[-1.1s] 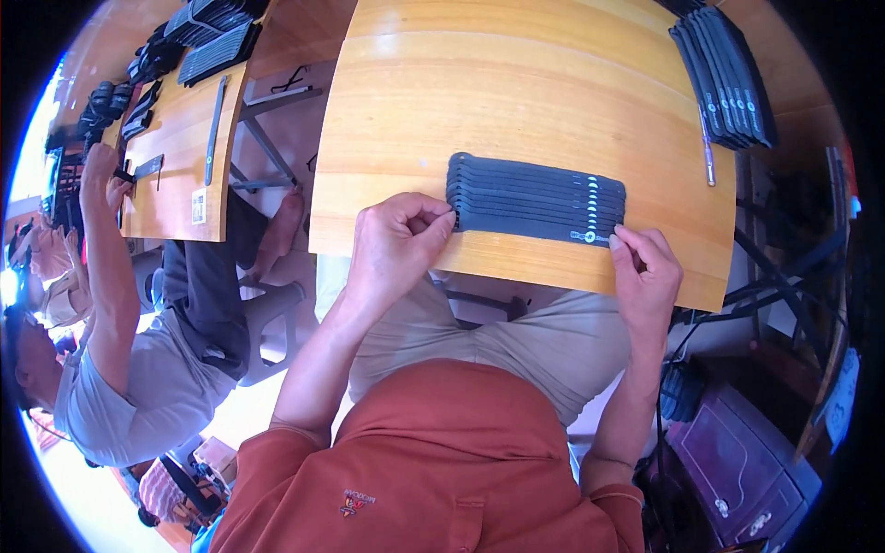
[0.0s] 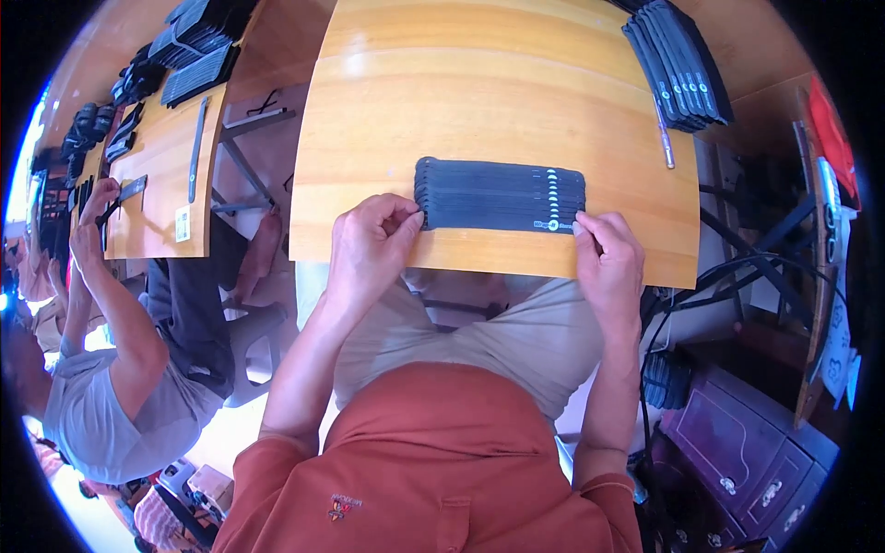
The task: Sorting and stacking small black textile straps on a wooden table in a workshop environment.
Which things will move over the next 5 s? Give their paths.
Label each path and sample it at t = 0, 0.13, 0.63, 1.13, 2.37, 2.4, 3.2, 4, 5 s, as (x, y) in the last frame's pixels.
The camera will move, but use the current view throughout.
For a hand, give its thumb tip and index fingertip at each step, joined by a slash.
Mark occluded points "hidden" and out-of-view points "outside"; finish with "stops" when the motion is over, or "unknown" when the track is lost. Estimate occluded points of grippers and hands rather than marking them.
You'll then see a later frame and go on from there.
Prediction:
bunch of overlapping black straps: (499, 195) (499, 195) (499, 195) (499, 195) (499, 195) (499, 195) (499, 195) (505, 194) (646, 116)
left hand: (414, 221)/(411, 216) (404, 218)/(401, 214) (419, 237)/(420, 215) (461, 250)/(461, 205) (456, 263)/(456, 203) (455, 263)/(454, 202) (431, 254)/(421, 193) (434, 199)/(428, 190) (414, 192)/(417, 181)
right hand: (580, 227)/(581, 218) (581, 228)/(582, 217) (582, 227)/(582, 217) (577, 225)/(582, 218) (494, 270)/(517, 220) (495, 270)/(517, 221) (515, 265)/(536, 221) (472, 241)/(483, 203) (677, 80)/(664, 83)

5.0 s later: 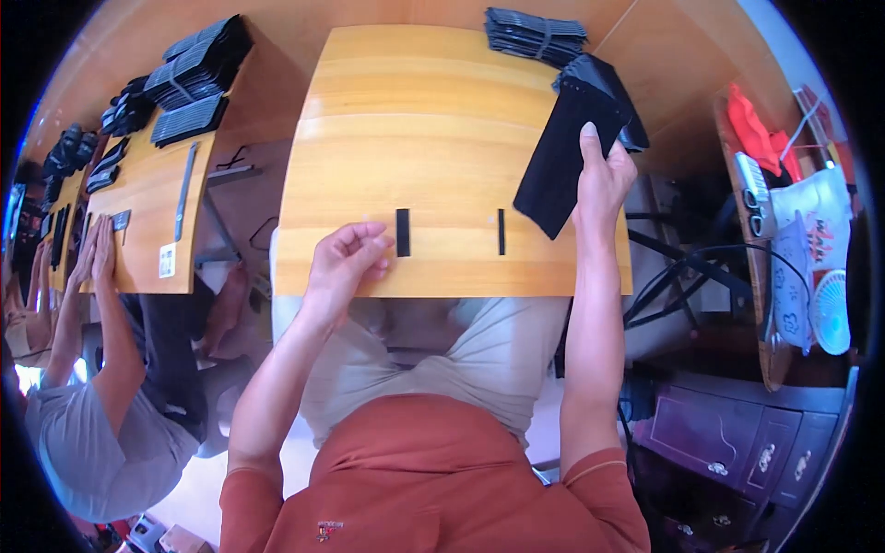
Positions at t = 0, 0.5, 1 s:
bunch of overlapping black straps: (568, 158) (471, 276) (466, 266)
left hand: (382, 236)/(384, 229) (441, 263)/(449, 266) (447, 255)/(451, 260)
right hand: (591, 123)/(581, 128) (469, 244)/(463, 245) (496, 311)/(459, 238)

